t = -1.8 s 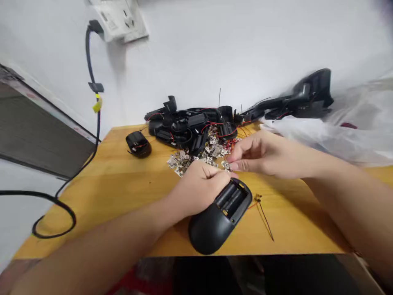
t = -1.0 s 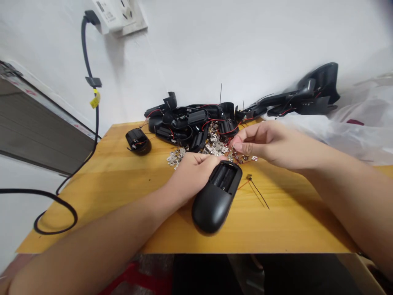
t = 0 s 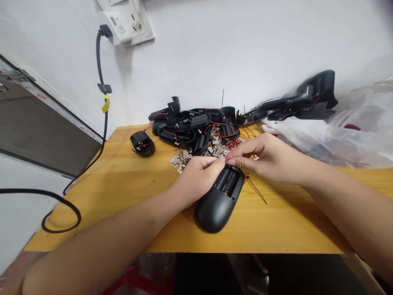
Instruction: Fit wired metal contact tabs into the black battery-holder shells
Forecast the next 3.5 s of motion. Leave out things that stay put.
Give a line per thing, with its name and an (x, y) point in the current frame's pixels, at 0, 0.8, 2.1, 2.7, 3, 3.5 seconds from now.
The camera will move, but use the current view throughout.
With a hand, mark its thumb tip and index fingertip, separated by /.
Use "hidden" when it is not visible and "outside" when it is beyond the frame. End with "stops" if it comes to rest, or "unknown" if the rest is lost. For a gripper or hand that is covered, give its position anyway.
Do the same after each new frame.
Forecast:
black battery-holder shell: (220, 197) (224, 193) (238, 200) (243, 204) (244, 204) (246, 221)
left hand: (230, 159)/(224, 178) (224, 161)/(220, 174) (228, 162)/(226, 177) (222, 167)/(227, 173) (222, 169)/(228, 174) (226, 167)/(222, 177)
right hand: (232, 166)/(228, 170) (235, 164)/(233, 165) (232, 168)/(231, 171) (239, 171)/(240, 173) (237, 169)/(239, 170) (241, 159)/(238, 166)

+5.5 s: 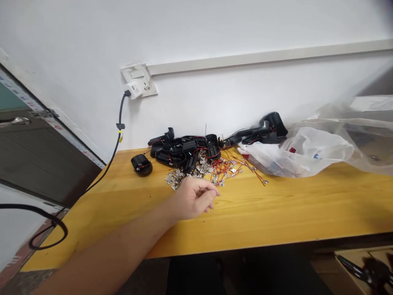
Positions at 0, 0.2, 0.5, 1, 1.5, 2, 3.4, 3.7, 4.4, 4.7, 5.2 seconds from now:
black battery-holder shell: (235, 138) (235, 138) (231, 143) (235, 140) (220, 133) (221, 144) (224, 173) stops
black battery-holder shell: (212, 147) (212, 147) (212, 147) (231, 171) (214, 162) (209, 176) (211, 185) (214, 180) (212, 180) (209, 184) (207, 189)
left hand: (216, 198)/(218, 200) (216, 199)/(218, 203) (214, 197)/(216, 203) (214, 194)/(216, 198) (213, 173)/(212, 171) (213, 165)/(212, 160) (214, 172)/(209, 172) (208, 172)/(206, 177) (207, 170)/(205, 174) (205, 169)/(205, 174) (205, 168)/(206, 171)

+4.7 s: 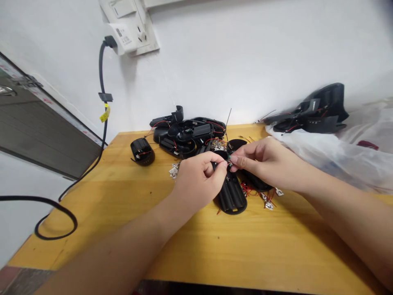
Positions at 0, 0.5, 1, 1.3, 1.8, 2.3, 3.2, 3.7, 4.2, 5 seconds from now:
black battery-holder shell: (253, 170) (251, 172) (248, 168) (262, 152) (295, 171) (231, 156) (216, 149) (208, 154) (221, 164) (248, 198)
black battery-holder shell: (228, 188) (226, 196) (228, 193) (231, 191) (243, 209) stops
small metal contact plate: hidden hidden hidden hidden hidden hidden hidden (248, 168) (257, 149) (239, 154)
left hand: (224, 164)/(223, 171) (225, 163)/(224, 166) (230, 168)/(223, 164) (220, 161)/(220, 166) (286, 172)/(280, 158) (232, 152)/(247, 129) (207, 135)/(219, 136) (207, 132)/(215, 137) (234, 143)/(225, 151) (266, 178)/(254, 169)
right hand: (229, 160)/(234, 171) (233, 164)/(237, 176) (245, 136)/(245, 149) (275, 108)/(263, 121) (377, 67)/(316, 99) (304, 96)/(263, 139) (260, 154)/(258, 159) (253, 170)/(252, 175) (256, 151)/(249, 130) (245, 155)/(245, 156)

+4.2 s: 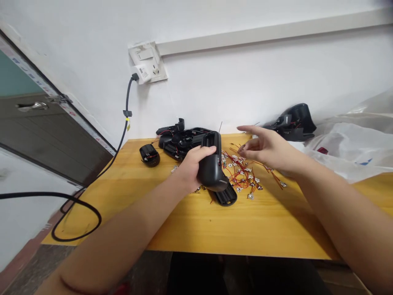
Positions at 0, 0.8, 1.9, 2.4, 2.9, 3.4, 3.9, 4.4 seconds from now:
black battery-holder shell: (211, 162) (230, 185) (241, 192) (238, 179) (213, 166) (217, 170) (222, 174) (218, 170)
small metal contact plate: (240, 152) (223, 154) (232, 164) (232, 152) hidden hidden hidden hidden
left hand: (219, 147)/(215, 153) (241, 171)/(235, 166) (230, 166)/(231, 179) (231, 162)/(233, 154) (210, 164)/(217, 144) (212, 166)/(223, 146) (217, 155)/(224, 161) (215, 155)/(212, 154)
right hand: (239, 154)/(234, 138) (227, 155)/(227, 156) (238, 168)/(242, 168) (237, 152)/(247, 158) unknown

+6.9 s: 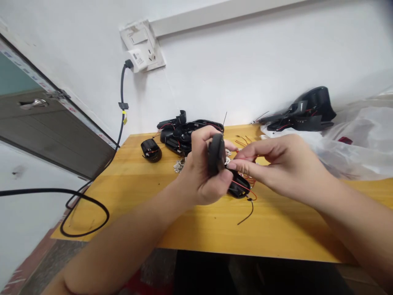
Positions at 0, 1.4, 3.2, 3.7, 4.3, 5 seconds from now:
black battery-holder shell: (228, 181) (228, 181) (228, 181) (228, 181) (222, 176) (237, 169)
right hand: (231, 167)/(237, 170) (242, 175)/(250, 185) unknown

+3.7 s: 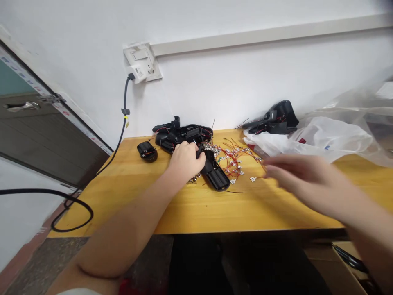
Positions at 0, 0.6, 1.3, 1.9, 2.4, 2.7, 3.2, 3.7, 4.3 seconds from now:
black battery-holder shell: (214, 171) (210, 169) (221, 162) (215, 159) (218, 159) (218, 158) (218, 160) (218, 161) (219, 163)
left hand: (202, 153)/(197, 153) (206, 144)/(203, 153) (196, 132)/(212, 134) (215, 158)/(215, 135) (219, 164)/(217, 137) (216, 162)/(215, 136) (209, 152)/(213, 136) (212, 157)/(215, 137) (215, 159)/(215, 138)
right hand: (260, 169)/(258, 171) (216, 157)/(222, 156) (227, 146)/(227, 154) (227, 160)/(227, 169) (225, 161)/(233, 172) (225, 161)/(227, 168) (227, 160)/(231, 168) (226, 163)/(229, 170) (226, 166)/(232, 171)

